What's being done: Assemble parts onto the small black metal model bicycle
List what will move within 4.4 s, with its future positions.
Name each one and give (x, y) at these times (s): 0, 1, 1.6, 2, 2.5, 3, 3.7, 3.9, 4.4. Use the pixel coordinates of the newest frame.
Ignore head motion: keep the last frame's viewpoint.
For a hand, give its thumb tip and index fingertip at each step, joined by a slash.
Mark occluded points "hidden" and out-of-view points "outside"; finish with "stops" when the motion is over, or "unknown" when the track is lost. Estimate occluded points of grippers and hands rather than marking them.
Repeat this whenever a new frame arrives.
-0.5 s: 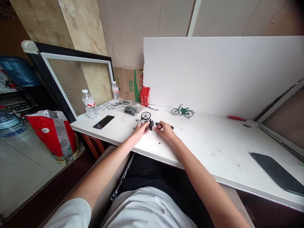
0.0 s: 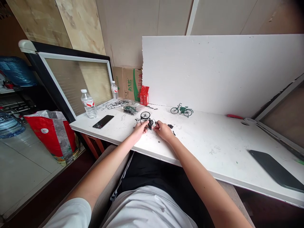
right hand: (157, 128)/(156, 128) (161, 129)/(159, 128) (158, 127)/(157, 126) (159, 128)/(158, 126) (157, 127)/(157, 127) (160, 127)/(158, 126) (166, 128)/(162, 125) (166, 128)/(161, 125) (161, 122)/(163, 122)

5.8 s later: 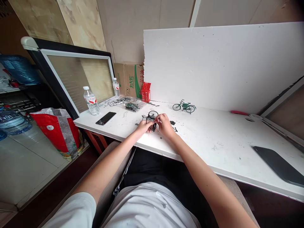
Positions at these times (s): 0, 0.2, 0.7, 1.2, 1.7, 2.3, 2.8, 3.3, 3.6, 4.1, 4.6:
thin black rod part: hidden hidden (167, 114) (163, 111) (162, 115) (159, 117) stops
right hand: (160, 124)/(157, 122) (159, 122)/(157, 122) (165, 114)/(165, 118) (166, 112)/(165, 111) (161, 115)/(161, 117) (160, 116)/(159, 117) (160, 116)/(160, 118) (159, 117)/(159, 119) (159, 118)/(158, 119) (158, 118)/(157, 115) (160, 117)/(156, 115)

